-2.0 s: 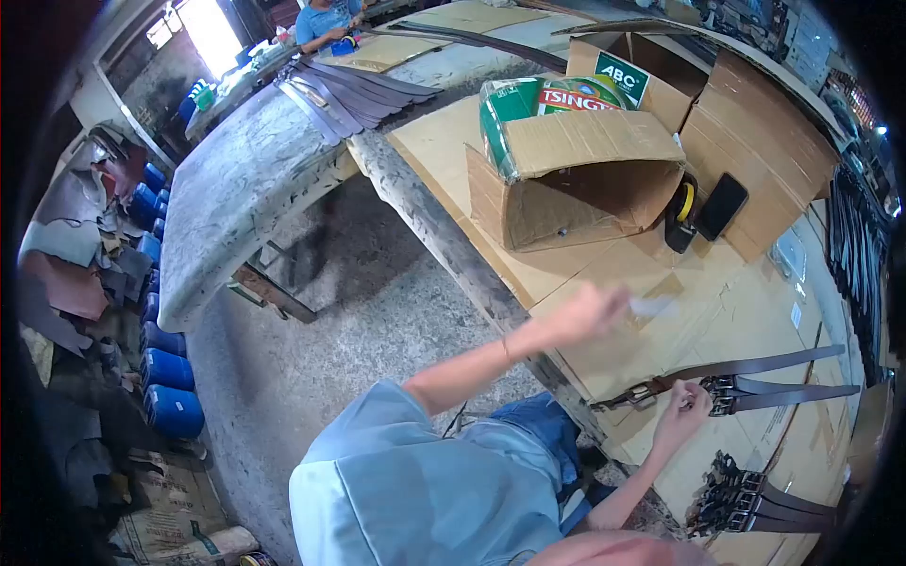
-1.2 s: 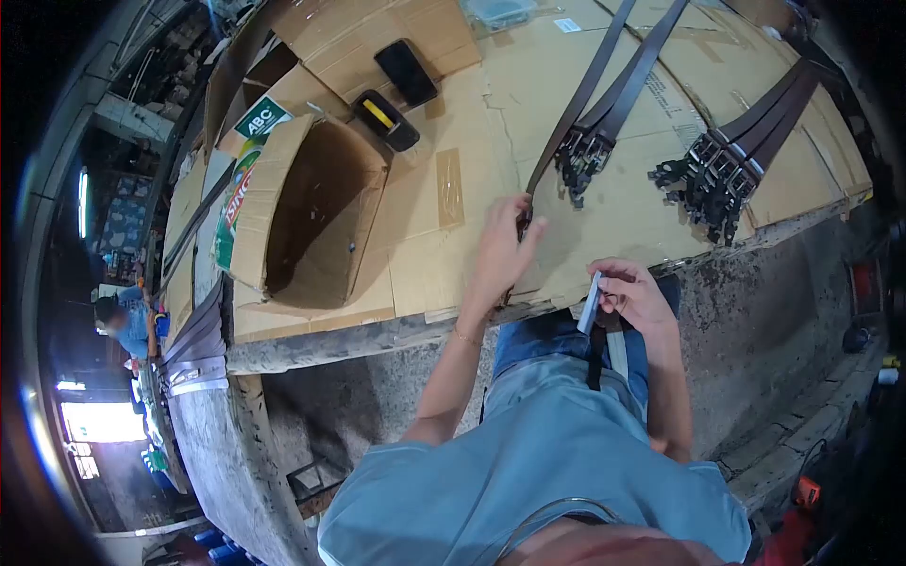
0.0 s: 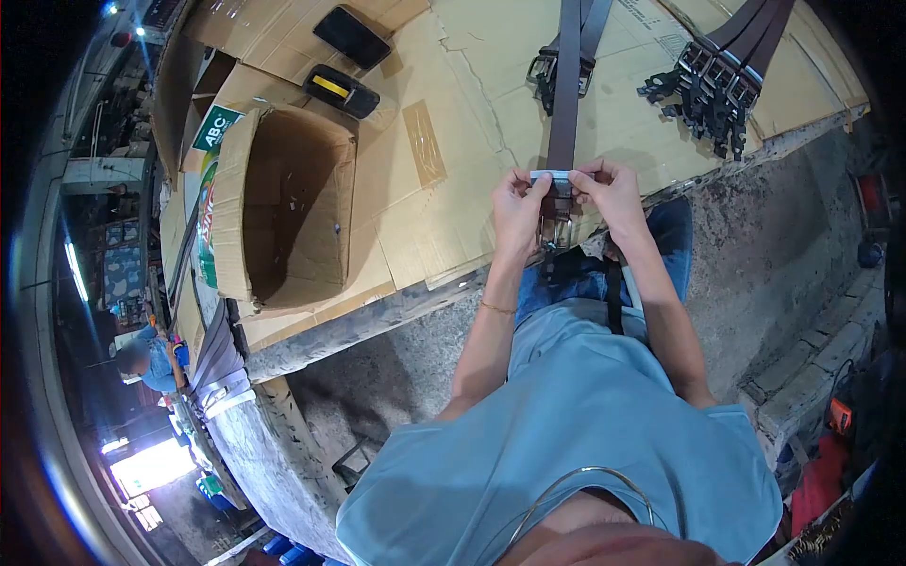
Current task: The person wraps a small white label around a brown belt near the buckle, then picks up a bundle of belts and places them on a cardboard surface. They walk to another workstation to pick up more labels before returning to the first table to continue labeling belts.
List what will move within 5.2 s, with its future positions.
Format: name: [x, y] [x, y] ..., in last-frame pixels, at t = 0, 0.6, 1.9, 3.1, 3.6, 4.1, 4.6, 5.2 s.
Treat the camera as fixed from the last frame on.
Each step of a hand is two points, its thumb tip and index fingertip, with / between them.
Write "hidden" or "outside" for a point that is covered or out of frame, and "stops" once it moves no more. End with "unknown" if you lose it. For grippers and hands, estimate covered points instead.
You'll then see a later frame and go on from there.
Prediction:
small white label: [552, 177] [554, 173] [552, 176] [556, 177] [567, 177] [569, 177] [575, 183] [580, 175]
left hand: [544, 173]/[542, 176] [559, 179]/[559, 178] [557, 181]/[557, 179] [552, 178]/[558, 179] [560, 182]/[541, 172] [562, 182]/[557, 179] [564, 183]/[548, 163] [575, 178]/[569, 174]
right hand: [572, 173]/[573, 176] [576, 174]/[578, 176] [579, 182]/[591, 182] [574, 180]/[576, 184] [578, 178]/[579, 180] [581, 179]/[580, 178] [588, 184]/[589, 185] [598, 184]/[605, 180]

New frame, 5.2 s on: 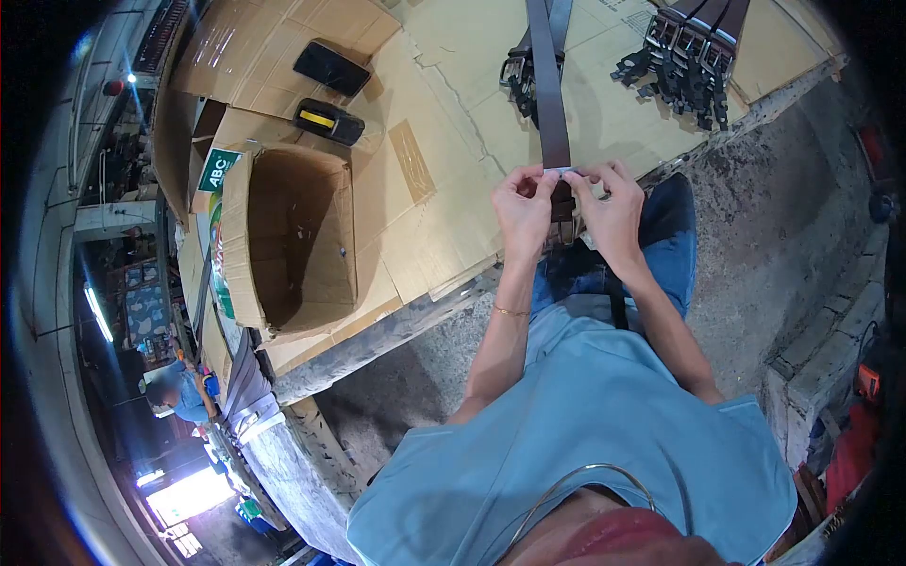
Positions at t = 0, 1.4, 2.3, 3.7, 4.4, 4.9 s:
brown belt with metal buckle: [552, 125] [554, 126] [576, 124] [571, 119] [545, 98] [502, 49]
small white label: [558, 171] [553, 179] [578, 173] [587, 166] [573, 169] hidden
left hand: [553, 175]/[548, 172] [550, 190]/[536, 177] [566, 177]/[567, 176] [581, 173]/[574, 168] [564, 167]/[552, 150] [565, 166]/[567, 143]
right hand: [575, 178]/[583, 173] [570, 190]/[568, 181] [583, 175]/[575, 176] [592, 173]/[600, 153] [577, 176]/[589, 152] [356, 127]/[358, 120]

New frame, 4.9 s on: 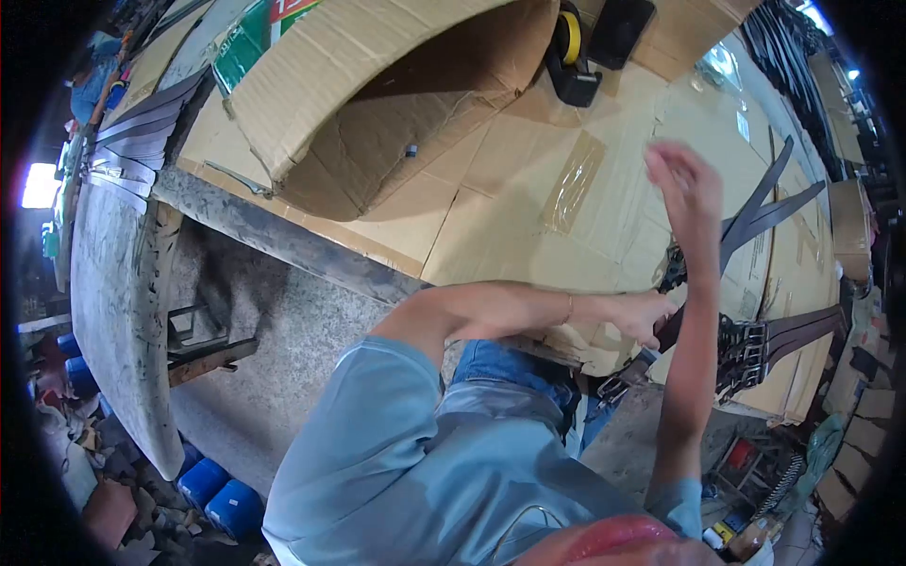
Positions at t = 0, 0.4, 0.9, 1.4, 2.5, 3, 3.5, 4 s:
brown belt with metal buckle: [725, 252] [746, 211] [750, 204] [738, 220] [683, 296] [676, 289] stops
left hand: [654, 346]/[668, 334] [653, 345]/[664, 329] [653, 347]/[661, 330] [653, 346]/[671, 331] [675, 330]/[682, 310] [674, 321]/[678, 300] stops
right hand: [652, 158]/[652, 149] [584, 66]/[580, 67] [598, 67]/[592, 65] [590, 90]/[590, 74] [713, 363]/[712, 354] [685, 338]/[683, 330] [680, 332]/[679, 325] [680, 330]/[680, 324]

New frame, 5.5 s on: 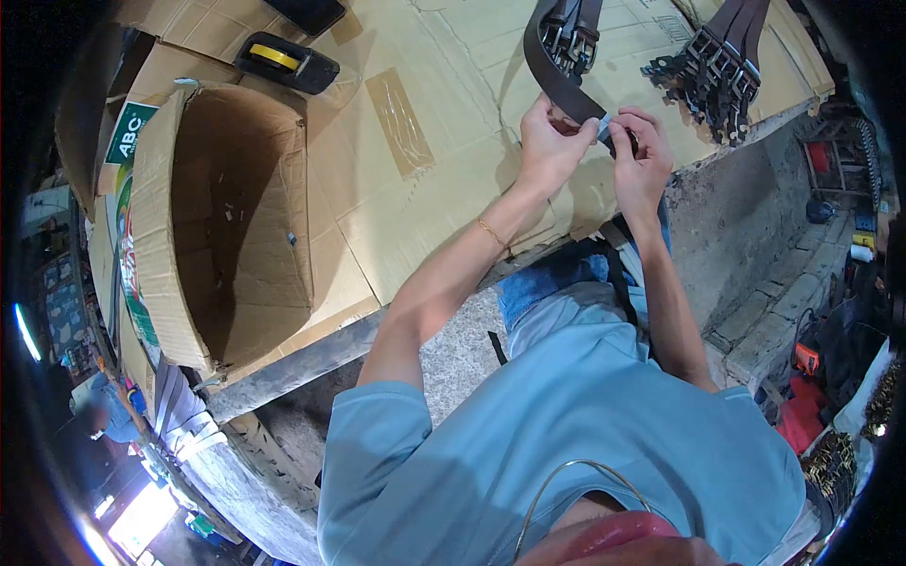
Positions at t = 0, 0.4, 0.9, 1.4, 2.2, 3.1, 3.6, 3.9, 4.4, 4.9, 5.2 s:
brown belt with metal buckle: [563, 92] [562, 93] [560, 92] [562, 92] [564, 94] [568, 95] [572, 94] [575, 91] [624, 105] [623, 117] [624, 114]
small white label: [604, 126] [603, 127] [602, 126] [601, 127] [607, 130] [608, 136] [609, 141] [610, 145] [633, 171] [615, 180] [611, 184]
left hand: [597, 121]/[582, 103] [593, 123]/[578, 105] [593, 120]/[579, 102] [594, 121]/[579, 105] [596, 124]/[582, 103] [599, 130]/[586, 106] [603, 135]/[591, 114] [606, 137]/[593, 117] [629, 165]/[627, 147] [583, 192]/[616, 187] [581, 190]/[610, 185]
right hand: [614, 125]/[615, 121] [627, 125]/[625, 115] [611, 125]/[609, 119] [610, 126]/[611, 120] [641, 117]/[636, 105] [607, 138]/[606, 126] [618, 139]/[610, 134] [625, 144]/[613, 137] [652, 124]/[607, 127] [626, 119]/[625, 135] [627, 121]/[617, 128]

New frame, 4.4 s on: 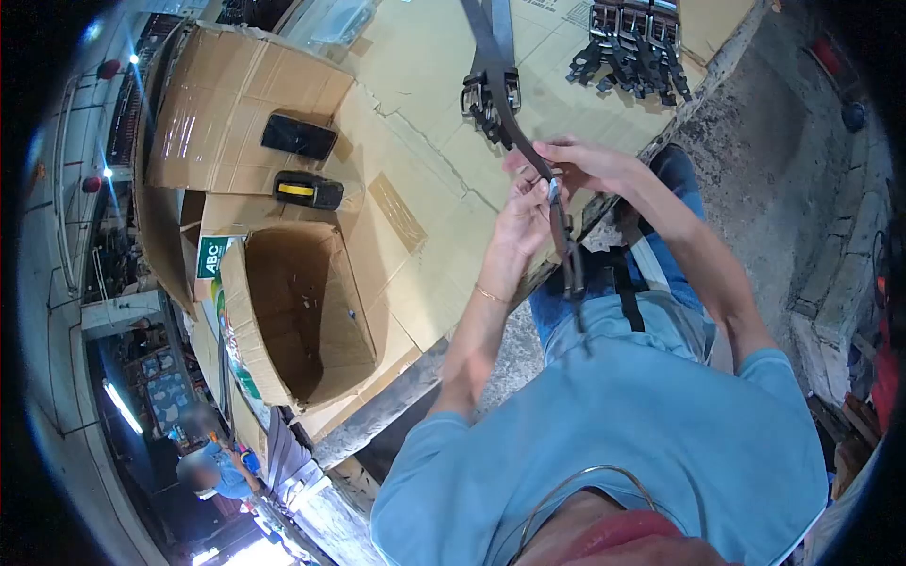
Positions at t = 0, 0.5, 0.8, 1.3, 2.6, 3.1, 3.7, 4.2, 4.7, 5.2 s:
brown belt with metal buckle: [518, 139] [523, 149] [527, 144] [528, 148] [529, 148] [526, 148] [543, 141] [561, 139] [565, 131] [558, 127]
small white label: [553, 190] [540, 205] [543, 208] [544, 212] [549, 215] [551, 213] [563, 205] [571, 205] stops
left hand: [546, 186]/[547, 169] [515, 226]/[548, 209] [518, 224]/[550, 208] [518, 212]/[554, 200] [520, 209]/[559, 202] [518, 213]/[560, 205] [539, 225]/[566, 207] [543, 225]/[575, 205] [542, 218]/[565, 210] [549, 200]/[560, 204]
right hand: [537, 145]/[519, 163] [523, 150]/[535, 162] [525, 151]/[530, 158] [525, 158]/[537, 163] [526, 160]/[543, 165] [521, 156]/[543, 157] [541, 138]/[547, 147] [557, 128]/[552, 135] [568, 127]/[567, 132] [558, 129]/[576, 135]

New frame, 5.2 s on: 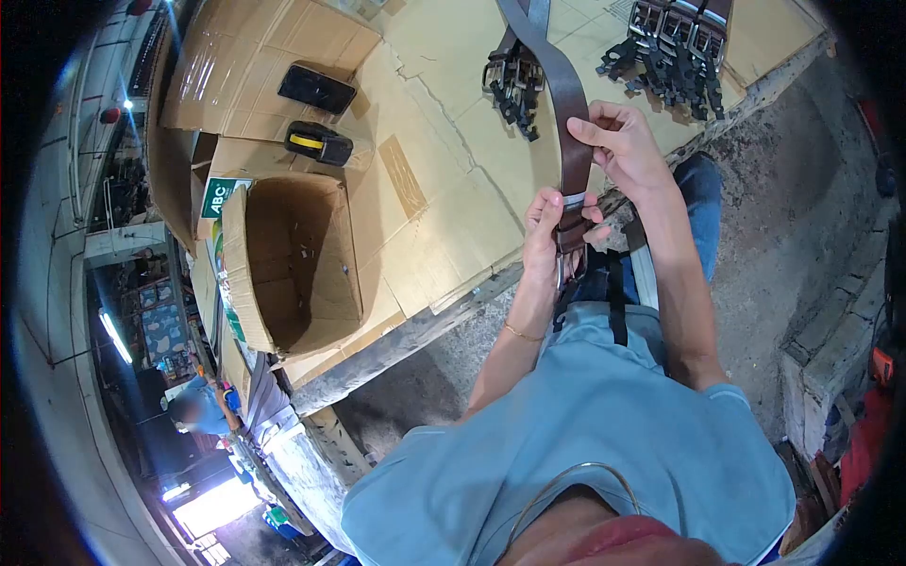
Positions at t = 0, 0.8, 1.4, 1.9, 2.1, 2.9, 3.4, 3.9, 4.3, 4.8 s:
brown belt with metal buckle: [572, 120] [562, 127] [568, 126] [567, 118] [568, 122] [565, 120] [572, 121] [604, 126] [592, 123] [573, 117]
small white label: [573, 201] [571, 209] [578, 207] [575, 198] [579, 204] [573, 204] [579, 208] [597, 192] [580, 193] [553, 198]
left hand: [550, 193]/[562, 199] [539, 194]/[579, 197] [547, 197]/[587, 200] [543, 190]/[585, 198] [550, 200]/[582, 207] [549, 196]/[572, 192] [551, 201]/[577, 196] [600, 238]/[570, 190] [593, 242]/[570, 201] [537, 189]/[551, 190]
right hand: [570, 123]/[589, 132] [560, 127]/[577, 137] [566, 126]/[583, 136] [565, 117]/[581, 126] [563, 122]/[582, 130] [561, 119]/[581, 131] [573, 123]/[585, 131] [614, 104]/[601, 126] [600, 99]/[588, 126] [574, 106]/[566, 107]

